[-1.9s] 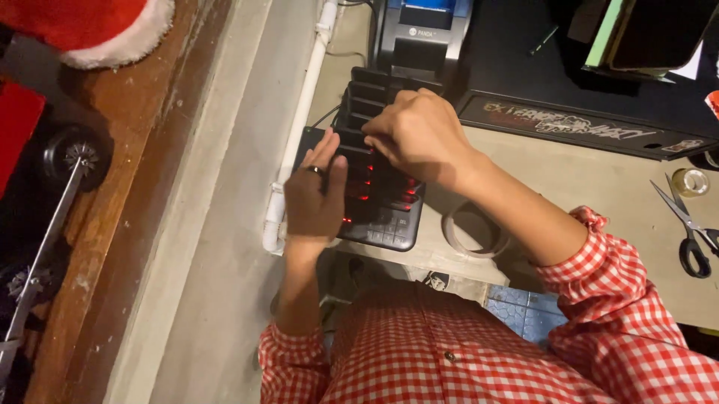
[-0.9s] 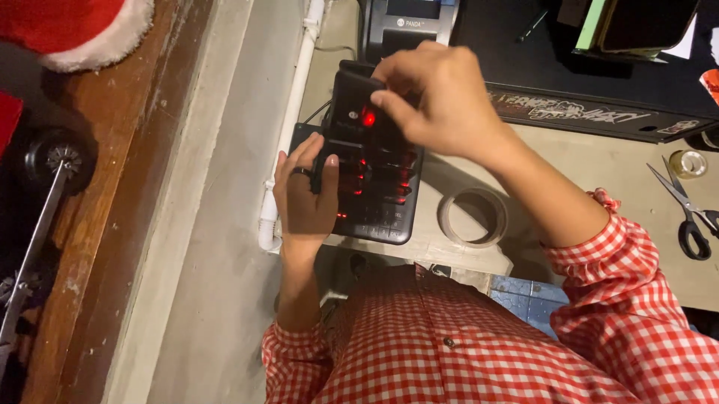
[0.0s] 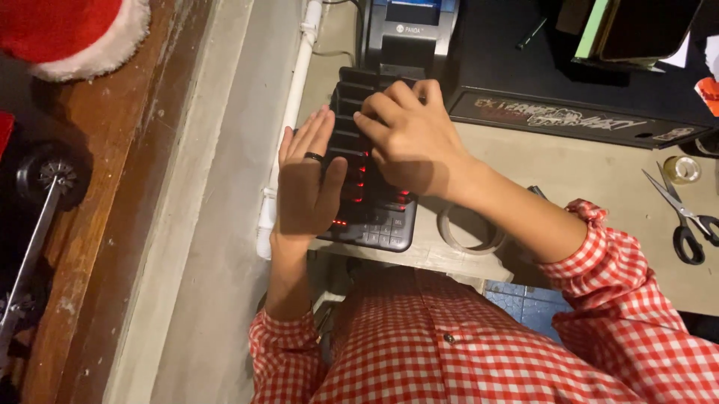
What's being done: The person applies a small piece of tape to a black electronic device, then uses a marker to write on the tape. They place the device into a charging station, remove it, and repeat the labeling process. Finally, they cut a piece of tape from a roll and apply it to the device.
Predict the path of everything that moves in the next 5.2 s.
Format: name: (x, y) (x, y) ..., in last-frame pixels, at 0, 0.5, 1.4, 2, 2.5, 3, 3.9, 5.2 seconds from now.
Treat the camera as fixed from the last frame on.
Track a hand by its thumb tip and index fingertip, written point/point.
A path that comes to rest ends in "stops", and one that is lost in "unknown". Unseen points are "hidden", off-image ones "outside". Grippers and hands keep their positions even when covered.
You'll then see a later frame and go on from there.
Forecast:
black pager with round white label: hidden hidden (381, 30) (409, 59) (436, 87) (522, 246) (535, 229) (535, 229)
white marker with black cap: (539, 195) (539, 195) (539, 195) (539, 195) (539, 195) (575, 227) (672, 317) (656, 241)
left hand: (341, 156)/(333, 111) (377, 168)/(349, 114) (394, 144)/(355, 98) (395, 146)/(354, 95) (409, 158)/(384, 104) (550, 286)/(522, 211) (596, 331)/(577, 325) (537, 266)/(539, 220)
right hand: (378, 139)/(361, 111) (394, 100)/(367, 94) outside/(437, 5) unknown

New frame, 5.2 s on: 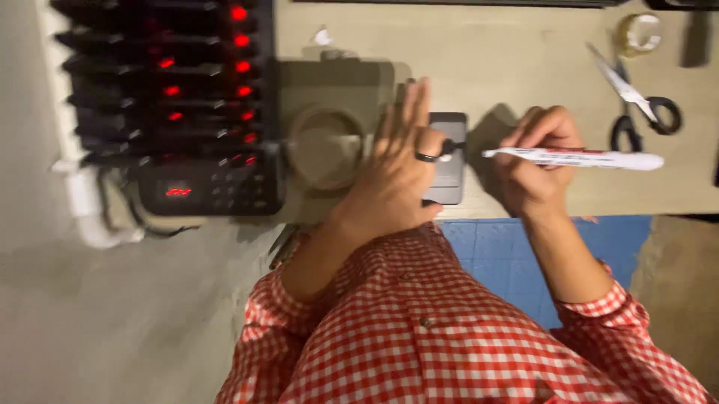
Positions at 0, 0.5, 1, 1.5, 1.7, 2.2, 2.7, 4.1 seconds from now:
white marker with black cap: (575, 158) (520, 179) (513, 181) (512, 181) (516, 183) (514, 179) (520, 181) (564, 346)
left hand: (442, 203)/(441, 147) (444, 202)/(442, 104) (444, 200)/(436, 135) (444, 202)/(435, 134) (445, 203)/(436, 131) (444, 202)/(436, 133) (445, 205)/(436, 134) (492, 271)/(506, 262)
right hand: (500, 155)/(528, 149) (460, 150)/(482, 157) (455, 152)/(477, 157) (454, 152)/(475, 158) (456, 157)/(475, 161) (460, 151)/(481, 156) (457, 149)/(477, 155) (575, 330)/(512, 308)

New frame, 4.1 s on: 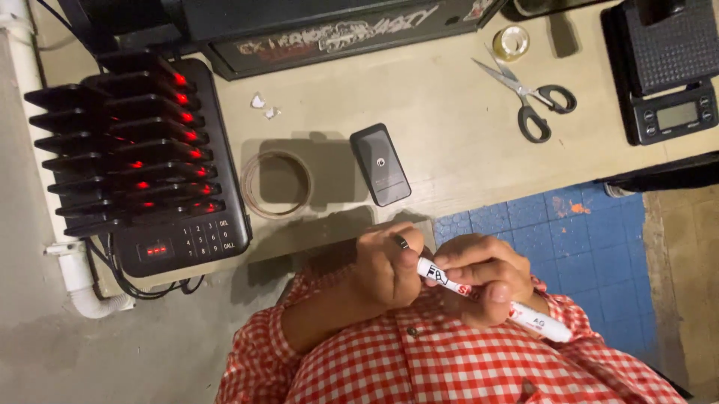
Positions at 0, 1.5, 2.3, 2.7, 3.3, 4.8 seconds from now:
white marker with black cap: (485, 296) outside outside outside outside hidden
large roll of clear tape: (276, 183) (286, 177) (404, 188) (453, 245) (402, 257) (407, 254)
left hand: (427, 252)/(421, 237) (318, 201)/(311, 194) (381, 226)/(384, 207) (443, 251)/(435, 252) (383, 235)/(367, 232) (356, 216)/(366, 242)
right hand: (500, 284)/(456, 283) (559, 40)/(552, 31) (531, 95)/(532, 76) (473, 260)/(464, 250) (423, 270)/(426, 274) (458, 274)/(430, 271)

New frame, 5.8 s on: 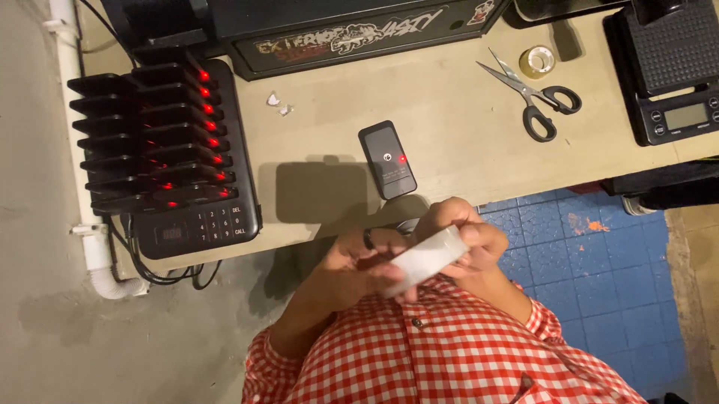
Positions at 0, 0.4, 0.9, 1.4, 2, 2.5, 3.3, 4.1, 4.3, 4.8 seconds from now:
large roll of clear tape: (422, 260) (433, 264) (431, 253) (420, 262) (409, 248) (372, 199) (391, 270) (390, 252) (390, 252) (398, 215)
left hand: (403, 279)/(408, 272) (414, 297)/(450, 272) (404, 290)/(442, 273) (421, 277)/(410, 277) (373, 275)/(390, 285) (379, 262)/(396, 223) (385, 286)/(377, 283) (379, 262)/(379, 262) (376, 264)/(381, 258) (391, 259)/(407, 237)
right hand: (461, 241)/(445, 255) (466, 226)/(464, 246) (466, 215)/(468, 231) (453, 275)/(454, 265) (461, 233)/(434, 210) (398, 254)/(403, 227) (396, 294)/(389, 271) (415, 257)/(404, 253) (420, 263)/(403, 257) (426, 195)/(413, 170)

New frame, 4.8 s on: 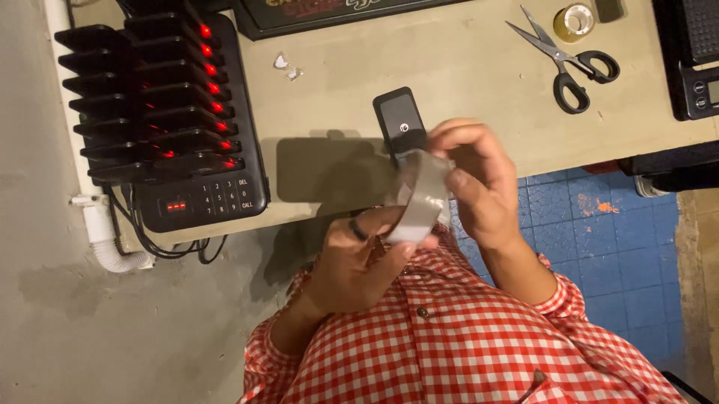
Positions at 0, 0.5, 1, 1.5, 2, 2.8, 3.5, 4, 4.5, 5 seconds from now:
large roll of clear tape: (419, 198) (390, 191) (382, 222) stops
left hand: (411, 246)/(430, 222) (421, 232)/(375, 194) (380, 210)/(370, 207) (385, 202)/(371, 208) (385, 203)/(374, 201) (382, 206)/(373, 206) (380, 212)/(364, 222) (384, 213)/(363, 218) (381, 197)/(365, 209) (381, 197)/(367, 206)
right hand: (451, 176)/(436, 147) (429, 227)/(410, 225) (434, 230)/(394, 223) (430, 227)/(398, 222) (433, 240)/(403, 225) (426, 239)/(399, 225) (426, 239)/(402, 225) (421, 245)/(398, 230) stops

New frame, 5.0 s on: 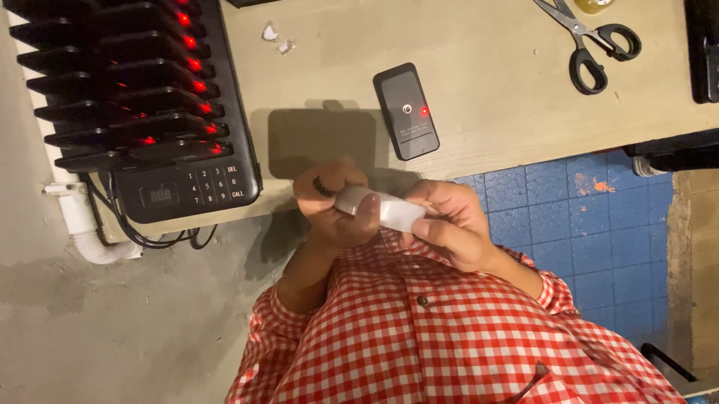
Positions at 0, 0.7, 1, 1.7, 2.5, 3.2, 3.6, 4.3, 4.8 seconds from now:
large roll of clear tape: (381, 209) (373, 212) (376, 215) (377, 224) (390, 229) (400, 256) (386, 251) (386, 261) (393, 254)
left hand: (380, 186)/(365, 196) (357, 187)/(363, 197) (347, 175)/(348, 194) (357, 176)/(356, 199) (378, 179)/(366, 211) (400, 210)/(389, 239) (379, 198)/(371, 229) (389, 211)/(372, 241) (384, 202)/(376, 234)
right hand: (418, 233)/(400, 218) (427, 223)/(394, 218) (419, 224)/(414, 187) (424, 239)/(413, 240) (438, 260)/(419, 251) (430, 272)/(426, 260) (427, 267)/(415, 264) (418, 276)/(421, 266) (427, 282)/(427, 279)

